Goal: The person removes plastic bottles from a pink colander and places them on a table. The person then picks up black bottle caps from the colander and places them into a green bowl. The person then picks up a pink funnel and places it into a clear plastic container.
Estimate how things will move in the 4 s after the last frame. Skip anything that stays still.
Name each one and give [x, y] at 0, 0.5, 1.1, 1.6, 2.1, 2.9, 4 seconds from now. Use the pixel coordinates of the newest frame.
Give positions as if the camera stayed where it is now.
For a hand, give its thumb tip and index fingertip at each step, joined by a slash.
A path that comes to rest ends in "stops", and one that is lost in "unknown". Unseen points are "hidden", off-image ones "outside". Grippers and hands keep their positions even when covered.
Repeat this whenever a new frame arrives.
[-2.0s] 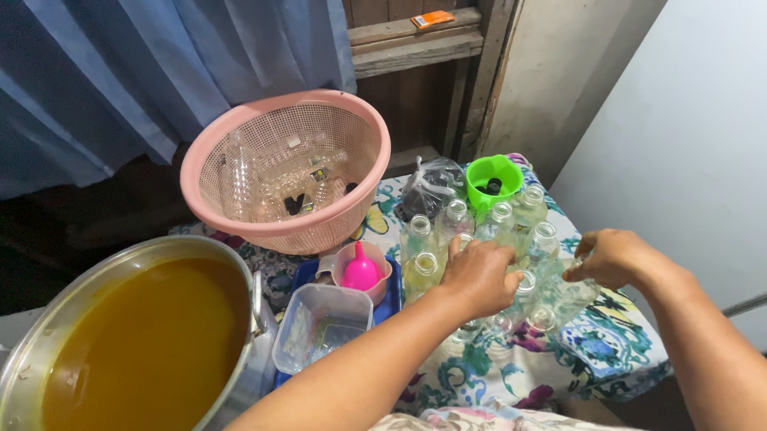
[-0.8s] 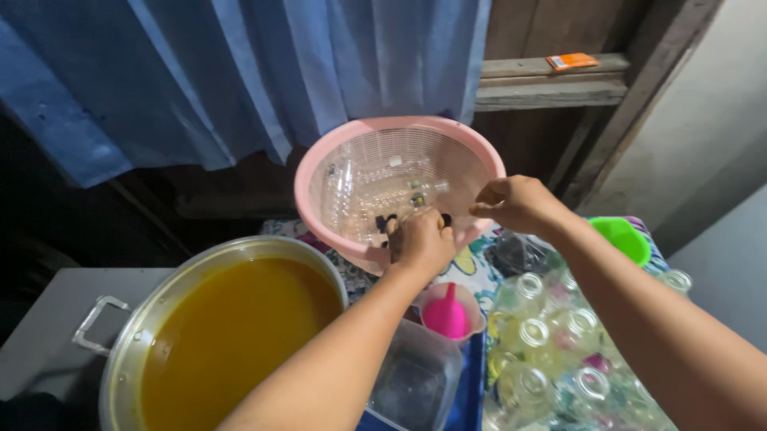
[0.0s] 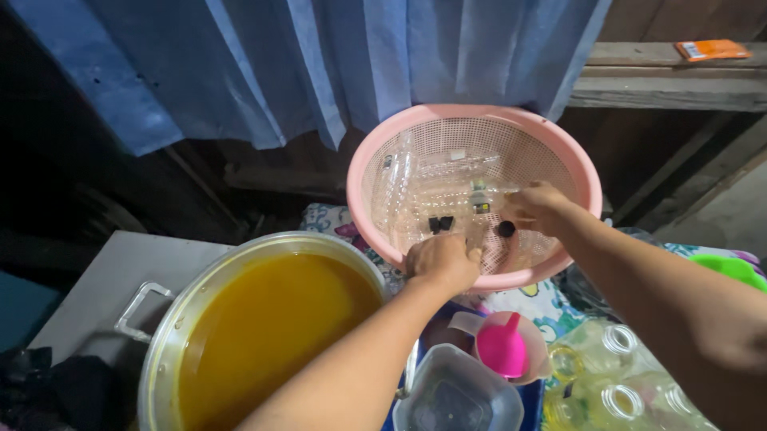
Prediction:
clear plastic bottle: [470, 195] [472, 204] [704, 236] outside outside outside outside
left hand: [478, 254]/[462, 255] [477, 249]/[463, 251] [612, 270]/[592, 220] outside outside outside [455, 235]/[444, 225]
right hand: [505, 197]/[513, 189] [511, 178]/[519, 162] outside outside outside outside [479, 259]/[474, 251]

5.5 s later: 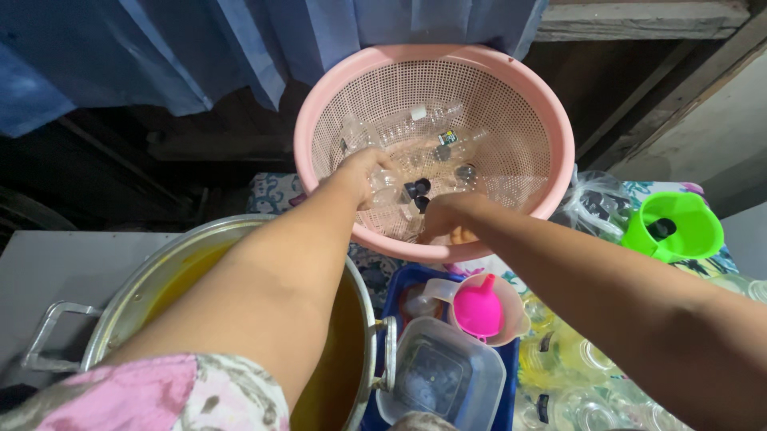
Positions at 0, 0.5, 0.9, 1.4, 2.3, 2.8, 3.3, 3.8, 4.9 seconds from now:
clear plastic bottle: [413, 224] [427, 223] [423, 229] [418, 221] outside outside outside outside outside
clear plastic bottle: [369, 162] [397, 186] [384, 189] [362, 144] [757, 143] outside outside outside outside
left hand: [391, 163]/[385, 166] [420, 184]/[414, 180] [409, 179]/[398, 181] [400, 156]/[393, 154] [757, 203]/[732, 118] outside outside outside outside
right hand: [418, 249]/[441, 242] [437, 238]/[441, 221] [461, 231]/[418, 218] [447, 238]/[405, 206] outside outside outside outside outside

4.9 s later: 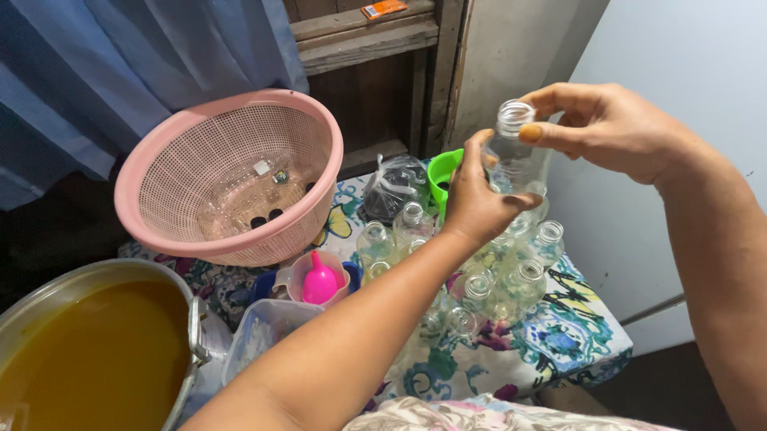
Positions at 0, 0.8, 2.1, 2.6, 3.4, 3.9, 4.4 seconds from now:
clear plastic bottle: [515, 162] [591, 266] [499, 209] stops
clear plastic bottle: hidden hidden [283, 205] [283, 205] [257, 198] [417, 135] [499, 271]
left hand: [540, 197]/[495, 132] [513, 188]/[486, 164] [224, 203]/[206, 187] [200, 233]/[183, 222] [205, 227]/[192, 223] [295, 191]/[291, 185] [427, 259]/[432, 245]
right hand: [525, 134]/[514, 115] [601, 243]/[610, 228] [281, 196]/[281, 175] [253, 253]/[250, 250] [231, 182]/[242, 162] [369, 84]/[397, 76] [479, 247]/[508, 229]

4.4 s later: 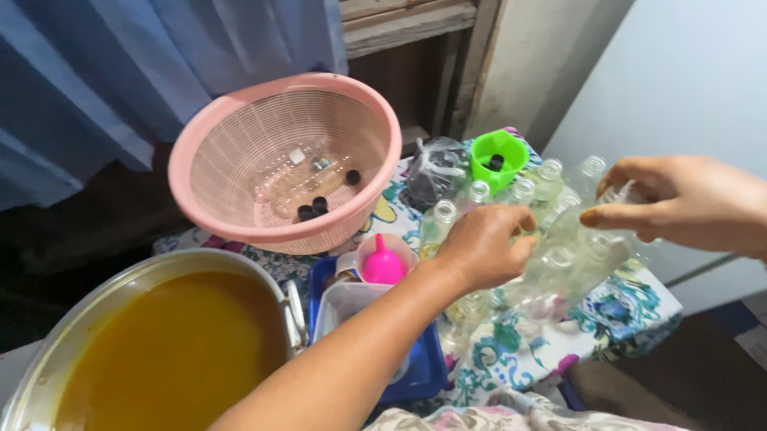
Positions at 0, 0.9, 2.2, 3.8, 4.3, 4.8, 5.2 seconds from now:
clear plastic bottle: [575, 254] [538, 313] hidden hidden [540, 324] stops
clear plastic bottle: [306, 182] [306, 182] [311, 180] [314, 141] [572, 137] [588, 221] [602, 296]
left hand: [531, 241]/[530, 227] [520, 287]/[524, 273] [301, 196]/[291, 183] [297, 198]/[288, 196] [423, 195]/[417, 185] [521, 239]/[516, 231] [547, 267]/[545, 257]
right hand: [586, 227]/[606, 209] [546, 316]/[561, 281] [348, 189]/[348, 166] [332, 133]/[344, 108] [581, 143]/[581, 91] unknown

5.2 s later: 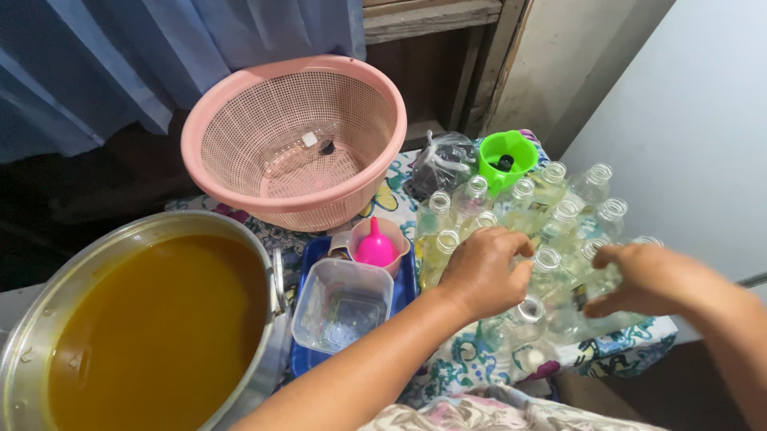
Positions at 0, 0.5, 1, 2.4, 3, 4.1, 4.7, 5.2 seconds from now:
clear plastic bottle: [581, 302] [561, 309] [567, 301] stops
clear plastic bottle: [298, 148] [298, 148] [298, 148] [299, 149] [278, 159] [276, 164] [345, 96] [637, 126]
left hand: [526, 266]/[526, 256] [518, 288]/[520, 277] [452, 205]/[453, 197] [286, 173]/[279, 159] [298, 175]/[286, 169] [284, 164]/[292, 172] [326, 119]/[338, 127] [528, 186]/[523, 180]
right hand: [592, 315]/[601, 262] [549, 324]/[565, 273] [513, 204]/[527, 172] [322, 160]/[321, 121] [317, 197]/[317, 173] [273, 178]/[278, 164] [381, 84]/[377, 67] [683, 77]/[688, 72]

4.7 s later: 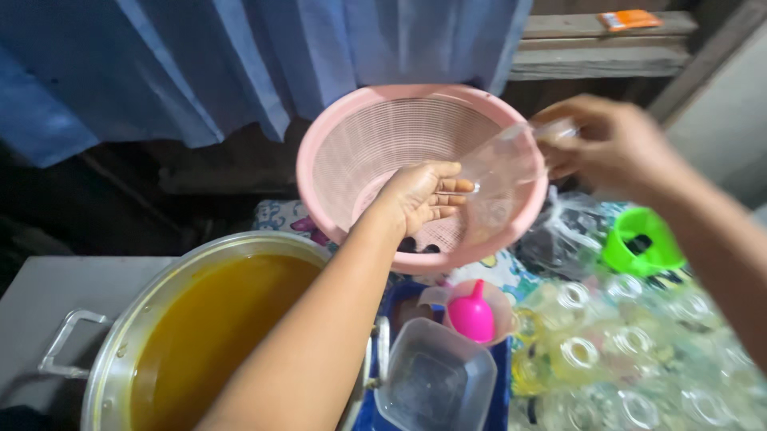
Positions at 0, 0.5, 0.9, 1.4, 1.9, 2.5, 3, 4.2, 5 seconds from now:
pink colander: [421, 177] [421, 177] [421, 177] [421, 177] [421, 177] [421, 177] [418, 182] [486, 135] [491, 134]
clear plastic bottle: [503, 162] outside outside outside outside hidden hidden hidden hidden
bunch of black bottle caps: [417, 247] [417, 247] [417, 247] [417, 247] [417, 247] [417, 247] [417, 247] [417, 247] [478, 219]
left hand: [455, 168]/[464, 177] [743, 330]/[725, 312] outside outside outside [445, 210]/[433, 201] [422, 235]/[438, 249] [444, 265]/[454, 250] [414, 283]/[411, 253]
right hand: [543, 148]/[540, 125] outside outside outside outside [515, 261]/[509, 223] [450, 264]/[454, 260] [498, 338]/[475, 282] [416, 251]/[422, 231]

